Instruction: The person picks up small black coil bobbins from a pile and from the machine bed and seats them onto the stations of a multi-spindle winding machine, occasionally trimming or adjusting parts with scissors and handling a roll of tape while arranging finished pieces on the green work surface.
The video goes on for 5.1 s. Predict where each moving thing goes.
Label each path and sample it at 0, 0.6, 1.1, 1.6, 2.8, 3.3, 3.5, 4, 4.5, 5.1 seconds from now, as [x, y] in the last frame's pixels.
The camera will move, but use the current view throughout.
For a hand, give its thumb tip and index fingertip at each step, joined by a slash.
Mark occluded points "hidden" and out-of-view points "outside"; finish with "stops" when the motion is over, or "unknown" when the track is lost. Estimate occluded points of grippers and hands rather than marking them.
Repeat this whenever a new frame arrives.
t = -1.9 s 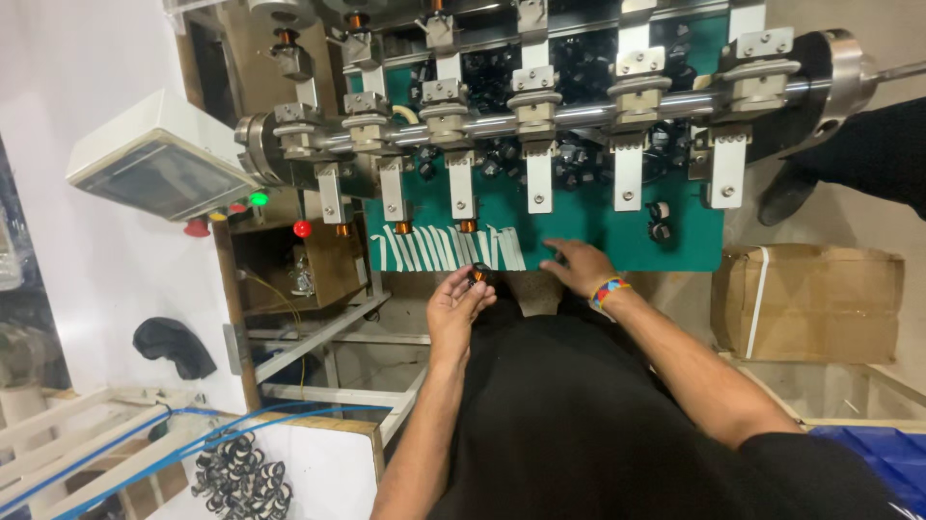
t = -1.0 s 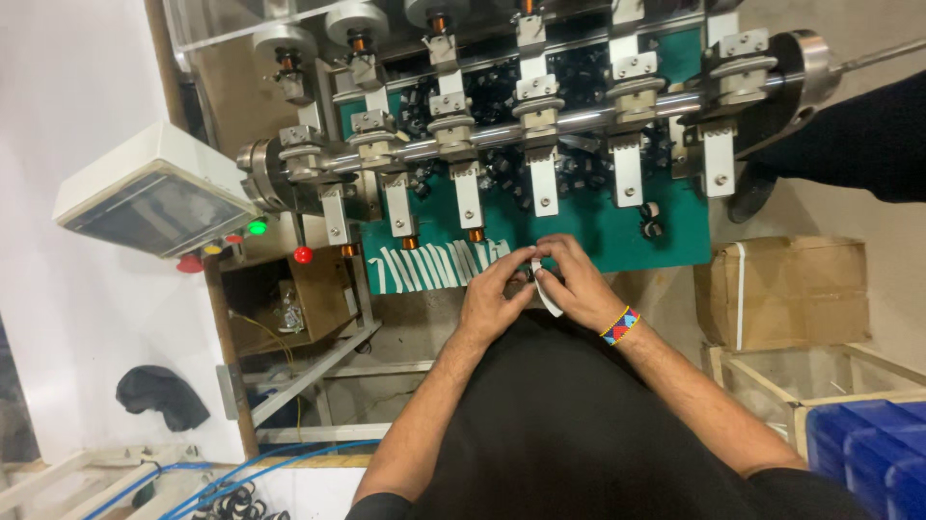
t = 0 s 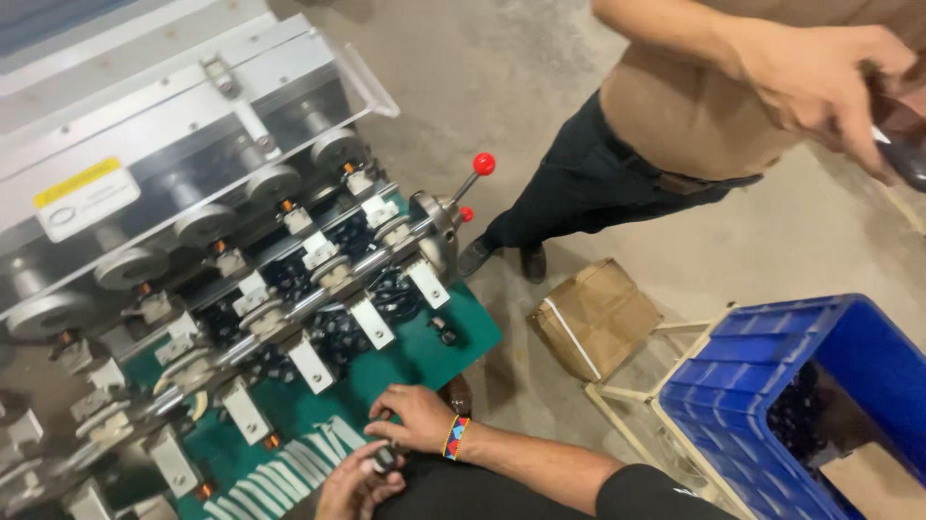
copper-wound coil bobbin: [385, 458] [363, 429] [371, 432] [403, 432] [430, 344] stops
copper-wound coil bobbin: [272, 441] [272, 441] [272, 441] [272, 441] [294, 409] [301, 488] [287, 455] [340, 421] [349, 420] [300, 487]
white tape strip: [385, 458] [369, 419] [369, 419] [408, 428] hidden hidden hidden hidden hidden hidden
white tape strip: [316, 438] [316, 438] [316, 438] [316, 438] [316, 438] [316, 438] [316, 438] [316, 438] [316, 438] [341, 421]
left hand: [378, 461]/[388, 439] [376, 446]/[336, 404] [387, 451]/[350, 408] [401, 437]/[402, 441] [313, 447]/[313, 447] [332, 487]/[328, 448] [333, 445]/[317, 419] [364, 417]/[353, 396] [371, 425]/[353, 404] [328, 486]/[313, 470]
right hand: [376, 424]/[379, 410] [379, 431]/[379, 415] [386, 428]/[389, 420] [416, 438]/[412, 423] [323, 381]/[320, 397] [349, 427]/[359, 467] [363, 443]/[364, 463] [391, 417]/[399, 422] [385, 444]/[391, 448] [335, 401]/[328, 390]

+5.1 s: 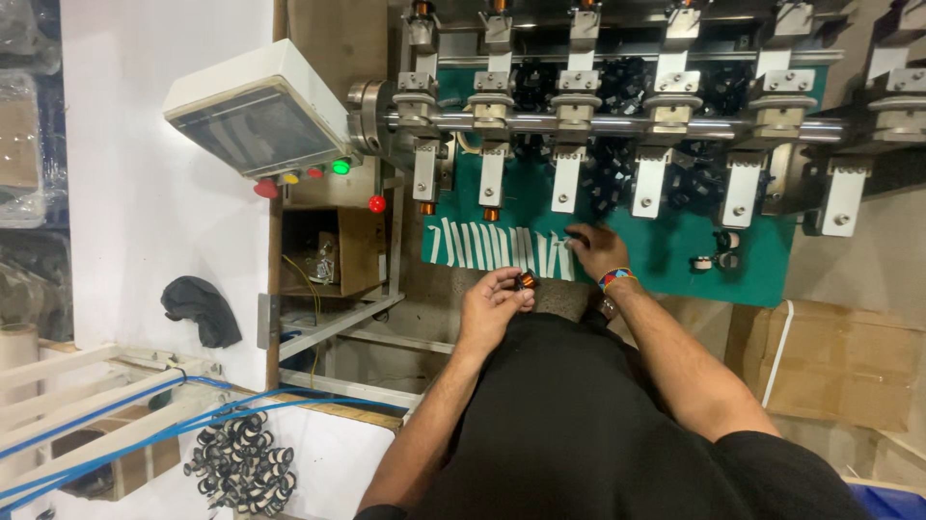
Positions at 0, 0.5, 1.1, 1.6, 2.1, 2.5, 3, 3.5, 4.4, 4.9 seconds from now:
copper-wound coil bobbin: [527, 280] [554, 262] [601, 263] [620, 279] [626, 306] [665, 257] stops
copper-wound coil bobbin: [492, 215] [492, 215] [492, 215] [492, 215] [492, 215] [492, 215] [492, 215] [503, 269] [609, 280] [531, 286]
white tape strip: [569, 257] [557, 292] [602, 278] [606, 274] [617, 300] hidden hidden hidden hidden hidden
left hand: [525, 293]/[520, 272] [555, 282]/[558, 237] [584, 264]/[594, 247] [600, 299]/[600, 248] [619, 293]/[606, 257] [501, 179]/[490, 166] [495, 219]/[500, 221] [502, 283]/[506, 253] [591, 286]/[590, 260] [531, 294]/[522, 271]
right hand: [567, 236]/[567, 223] [565, 290]/[566, 271] [622, 296]/[620, 289] [625, 272]/[620, 262] [620, 323]/[618, 287] [654, 258]/[663, 243] [535, 245]/[532, 230] [535, 258]/[528, 287] [614, 287]/[615, 289] [574, 279]/[575, 259]

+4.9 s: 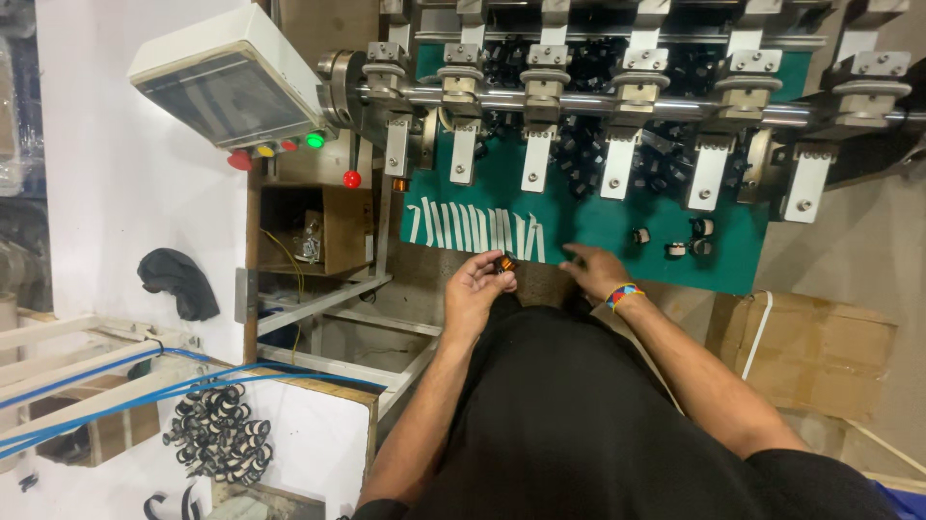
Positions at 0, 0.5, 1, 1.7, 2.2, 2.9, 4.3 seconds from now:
copper-wound coil bobbin: [505, 264] [488, 263] [510, 255] [523, 262] [585, 277] [630, 258] [644, 242]
copper-wound coil bobbin: [399, 183] [399, 183] [399, 183] [399, 183] [399, 183] [399, 183] [443, 257]
white tape strip: [540, 243] [540, 243] [533, 259] [538, 268] [578, 270] hidden hidden
left hand: [509, 275]/[502, 252] [503, 277]/[502, 253] [520, 269]/[533, 243] [521, 259]/[536, 252] [569, 282]/[566, 212] [509, 226]/[501, 218] [458, 276]/[472, 249]
right hand: [554, 262]/[556, 243] [536, 258]/[538, 253] [539, 271]/[554, 248] [548, 265]/[547, 262] [583, 289]/[585, 261] [615, 261]/[629, 245] [493, 242]/[489, 279]

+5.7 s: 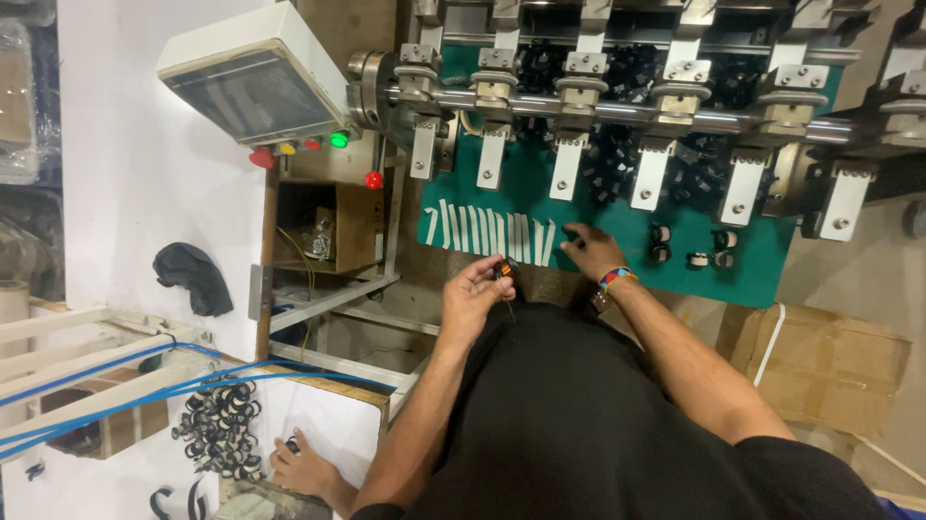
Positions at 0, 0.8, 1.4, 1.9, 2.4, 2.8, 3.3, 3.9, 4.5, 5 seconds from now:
copper-wound coil bobbin: [503, 269] [544, 258] [557, 249] [601, 277] [645, 295] [651, 300] hidden hidden hidden hidden
white tape strip: [548, 243] [547, 287] [565, 264] [590, 279] [634, 294] hidden hidden hidden hidden hidden
handful of black bobbins: hidden hidden hidden hidden hidden hidden hidden [602, 199] [612, 205] [570, 259]
left hand: [506, 281]/[501, 257] [541, 272]/[560, 235] [543, 255]/[558, 240] [582, 273]/[603, 263] [622, 309]/[625, 246] [625, 288]/[599, 253] [626, 210]/[616, 146] [594, 169]/[611, 172] [609, 216]/[619, 194] [579, 229]/[595, 256]
right hand: [555, 240]/[562, 219] [555, 263]/[566, 247] [581, 279]/[581, 275] [619, 272]/[621, 259] [644, 287]/[646, 281] [649, 304]/[654, 289] [641, 328]/[651, 319] [638, 361]/[638, 361] [631, 360]/[633, 359] [605, 276]/[613, 264]

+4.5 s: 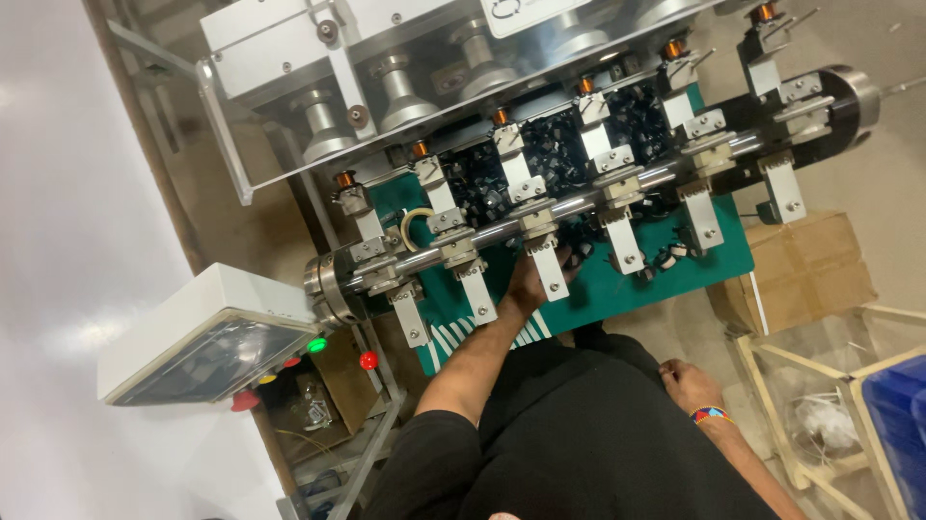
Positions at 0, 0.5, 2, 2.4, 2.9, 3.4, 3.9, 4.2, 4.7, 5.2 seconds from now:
handful of black bobbins: [572, 254] [561, 314] [514, 323] [580, 310] [649, 303] [617, 310] [621, 297] [605, 315] [612, 312] [578, 340]
empty black bobbin: hidden hidden hidden [617, 290] [730, 242] [737, 224] [748, 224] stops
empty black bobbin: hidden hidden hidden hidden hidden hidden [658, 272] [661, 245] [674, 244] [674, 244]
empty black bobbin: hidden hidden hidden hidden hidden hidden hidden hidden [613, 288] [594, 262]
left hand: [574, 264]/[571, 242] [554, 286]/[579, 299] [501, 290]/[527, 294] [582, 282]/[597, 282] [663, 287]/[665, 275] [640, 313]/[621, 290] [641, 289]/[627, 265] [592, 287]/[603, 280] [593, 272]/[623, 292] [586, 325]/[589, 314]
right hand: [659, 366]/[658, 362] [597, 311]/[595, 295] [546, 280]/[552, 258] [610, 292]/[602, 281] [710, 246]/[699, 239] [719, 222]/[697, 226] [653, 274]/[646, 266] [651, 253]/[648, 245] [625, 299]/[615, 275] [603, 275]/[595, 262]

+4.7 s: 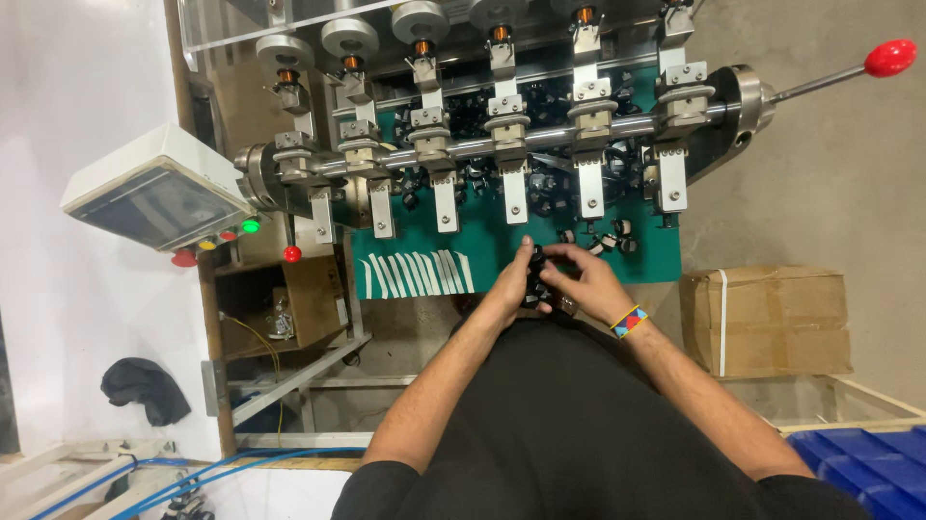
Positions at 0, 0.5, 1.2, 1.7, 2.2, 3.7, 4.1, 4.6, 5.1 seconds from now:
handful of black bobbins: [535, 282] [499, 300] [475, 283] [445, 286] [410, 286] hidden hidden hidden hidden
empty black bobbin: [544, 261] [531, 233] [539, 235] stops
empty black bobbin: hidden hidden [502, 265] [496, 242] [478, 246] stops
empty black bobbin: hidden hidden hidden hidden [396, 279] hidden hidden [397, 245] [397, 245]
empty black bobbin: hidden hidden hidden hidden hidden [357, 270] [342, 251] stops
left hand: [525, 239]/[554, 268] [507, 287]/[518, 281] [478, 260]/[483, 264] [443, 274]/[456, 262] [421, 287]/[425, 258] [379, 263]/[393, 257] [356, 264]/[379, 267] [388, 305]/[391, 318] [398, 337]/[396, 344]
right hand: [549, 272]/[549, 249] [535, 245]/[535, 233] [496, 277]/[501, 261] [490, 241]/[489, 243] [445, 289]/[442, 284] [398, 283]/[401, 269] [388, 253]/[388, 254] [507, 251]/[520, 234] [552, 242]/[577, 214]

